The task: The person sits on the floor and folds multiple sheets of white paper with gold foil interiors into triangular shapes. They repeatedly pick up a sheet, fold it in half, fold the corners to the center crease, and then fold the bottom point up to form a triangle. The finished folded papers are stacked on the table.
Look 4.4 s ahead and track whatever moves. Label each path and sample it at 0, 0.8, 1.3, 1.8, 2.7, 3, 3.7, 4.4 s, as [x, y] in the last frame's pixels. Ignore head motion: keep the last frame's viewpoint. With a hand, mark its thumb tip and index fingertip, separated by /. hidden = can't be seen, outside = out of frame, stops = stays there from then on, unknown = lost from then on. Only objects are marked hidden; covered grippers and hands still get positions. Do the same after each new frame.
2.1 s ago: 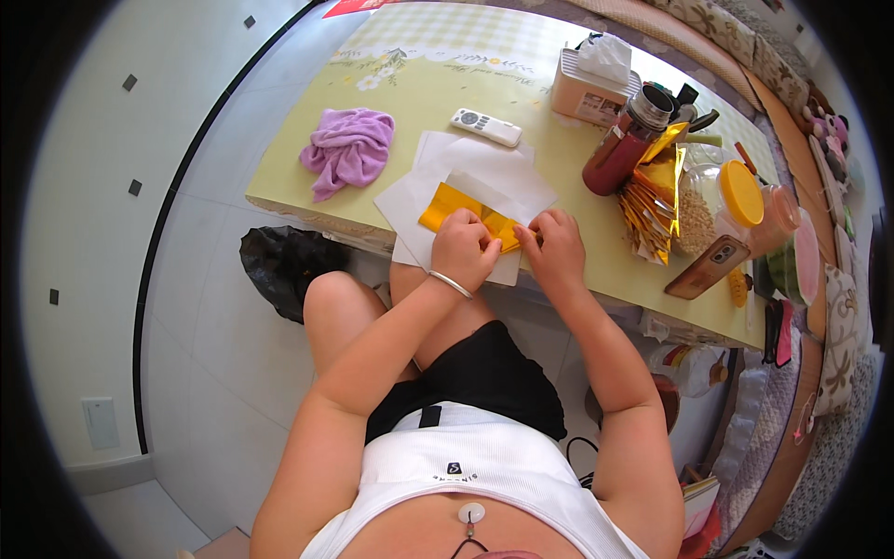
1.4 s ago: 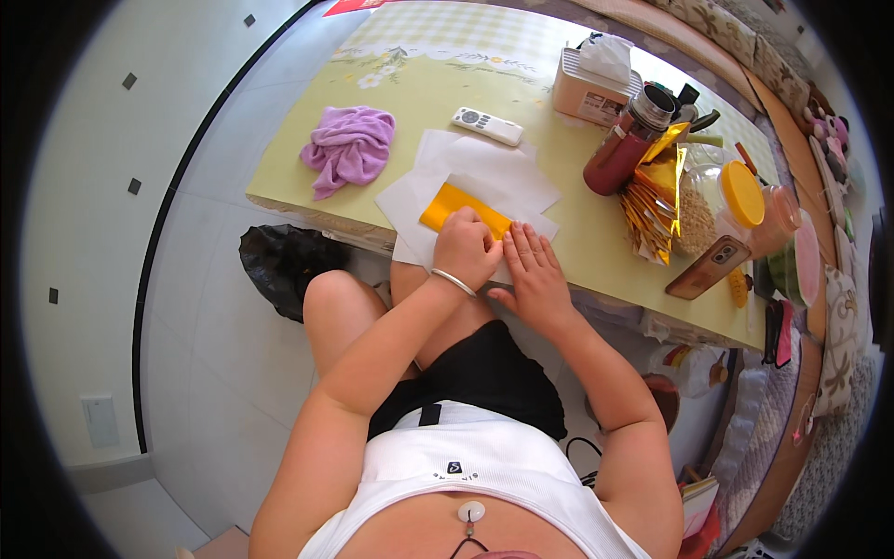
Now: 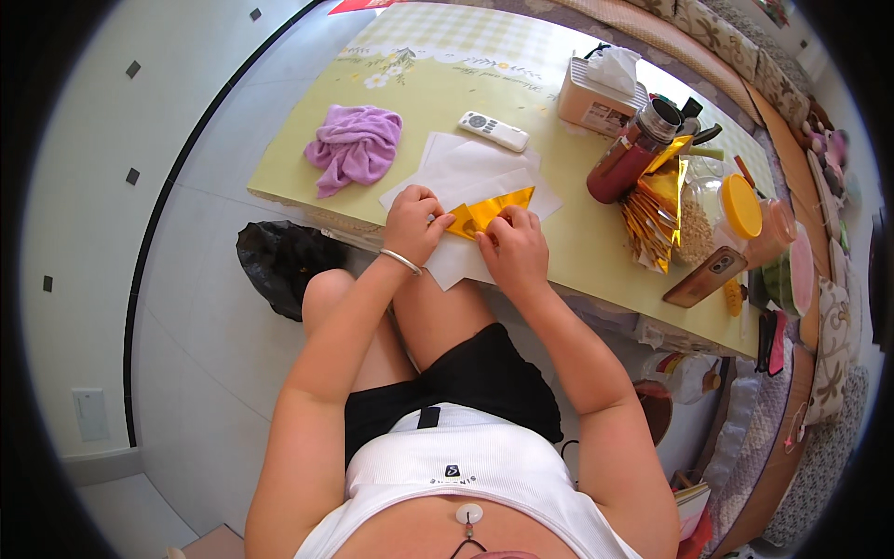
gold foil paper sheet: [483, 214] [482, 213] [485, 221] [491, 223] [494, 264] [494, 243] [488, 240] [589, 255]
left hand: [448, 218]/[437, 216] [440, 221]/[429, 216] [457, 226]/[451, 214] [465, 213]/[464, 203] [452, 262]/[451, 249] [442, 249]/[440, 242] [430, 255]/[430, 237] [499, 294]/[499, 265]
right hand: [482, 237]/[495, 234] [481, 237]/[475, 210] [500, 222]/[496, 187] [504, 207]/[479, 177] [540, 277]/[534, 246] [543, 265]/[548, 249] [545, 253]/[542, 248] [643, 221]/[642, 219]

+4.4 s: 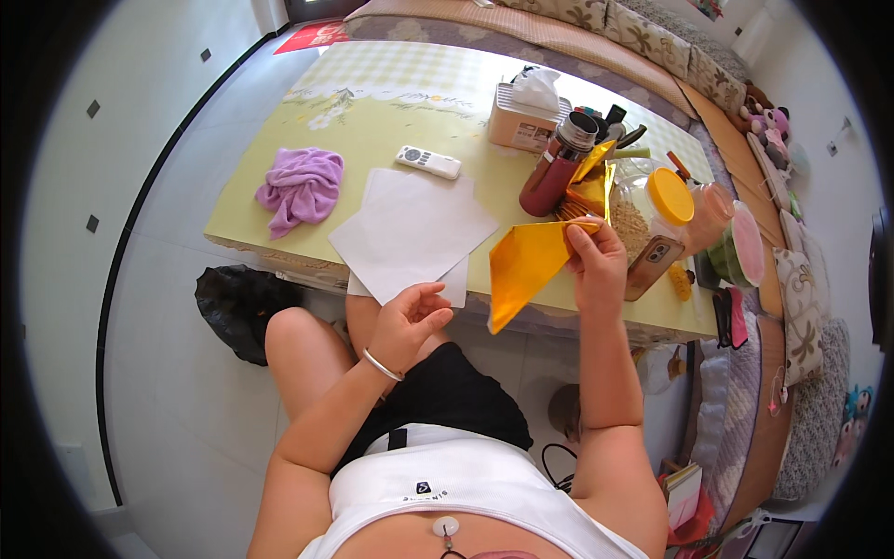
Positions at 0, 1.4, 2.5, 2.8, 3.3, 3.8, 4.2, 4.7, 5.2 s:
gold foil paper sheet: [525, 266] [423, 306] [439, 315] [447, 308] [566, 215] [601, 212] [597, 200] [588, 197] [602, 193]
stack of folded gold papers: [587, 193] [587, 215] [580, 222] [579, 222] [594, 226] [585, 222] [582, 231] [576, 233] [586, 231]
left hand: [446, 313]/[443, 287] [408, 328]/[416, 325] [423, 332]/[432, 324] [429, 323]/[438, 318] [552, 217]/[552, 220] [581, 220]/[564, 227] [563, 212]/[551, 201] [566, 209]/[561, 199] [568, 233]/[564, 229]
right hand: [573, 226]/[571, 225] [610, 197]/[603, 185] [589, 230]/[588, 221] [590, 220]/[591, 213] [612, 234]/[607, 209] [615, 260]/[620, 224] [613, 214]/[618, 197] [599, 214]/[602, 217] [616, 209]/[620, 193]

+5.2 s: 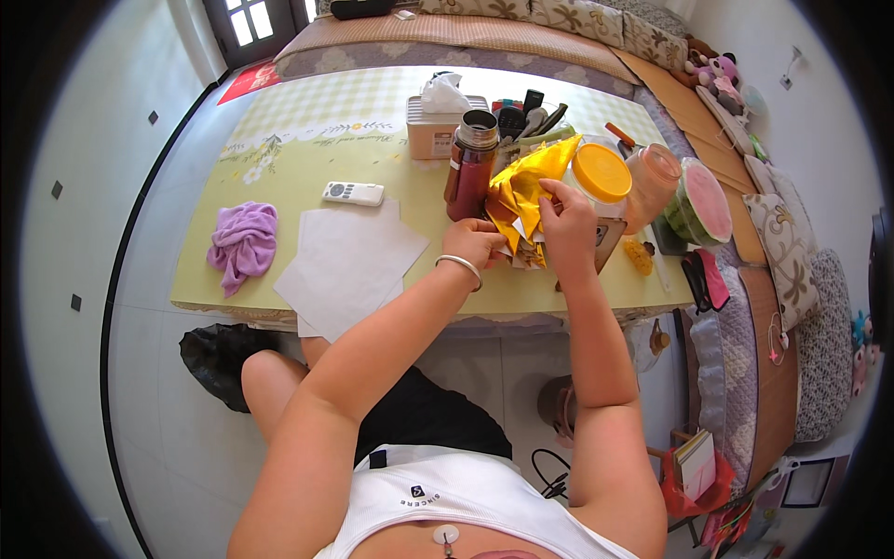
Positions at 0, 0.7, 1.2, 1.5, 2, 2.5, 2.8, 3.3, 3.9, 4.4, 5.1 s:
white remote control: [353, 193] [353, 193] [353, 193] [353, 193] [353, 193] [353, 193] [353, 193] [353, 193] [363, 190] [382, 180] [373, 185]
left hand: [503, 234]/[499, 230] [515, 231]/[512, 229] [473, 256]/[476, 251] [406, 320]/[409, 310] unknown
right hand: [543, 199]/[545, 181] [525, 203]/[526, 189] [523, 207]/[517, 195] [513, 196]/[504, 182] [394, 311]/[383, 297] [328, 310]/[339, 252] [338, 333]/[329, 277] [371, 282]/[354, 253] [378, 193]/[378, 173] [397, 186]/[392, 166] [393, 271]/[387, 221]

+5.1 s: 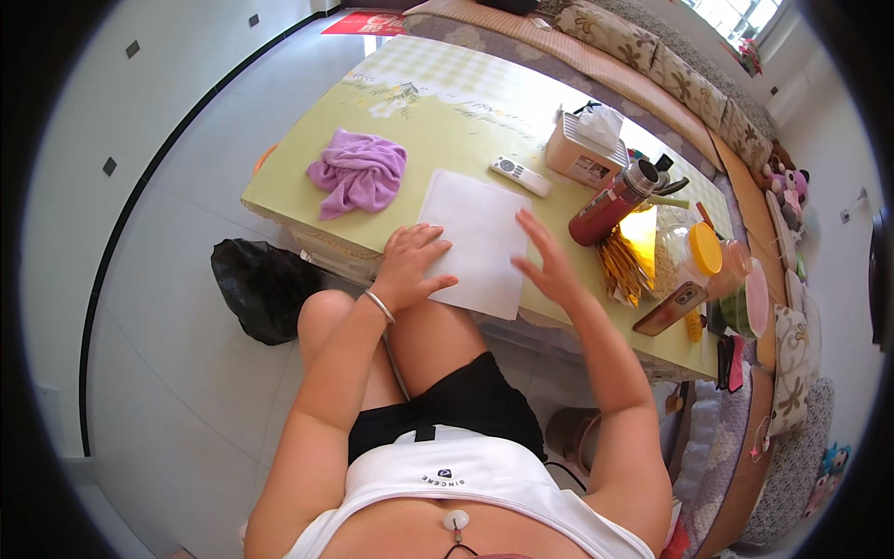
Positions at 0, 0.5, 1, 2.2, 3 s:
white remote control: [521, 176] [503, 169] [493, 190] [509, 204] [509, 204]
smartphone in brown case: [669, 309] [669, 309] [669, 309] [666, 308] [497, 355]
left hand: [454, 280]/[446, 245] [452, 280]/[444, 246] [447, 279]/[445, 242] [415, 285]/[415, 252] [423, 336]/[502, 348]
right hand: [509, 260]/[519, 214] [511, 188]/[506, 165] [501, 216]/[510, 186] [655, 304]/[684, 300] [528, 376]/[503, 319]

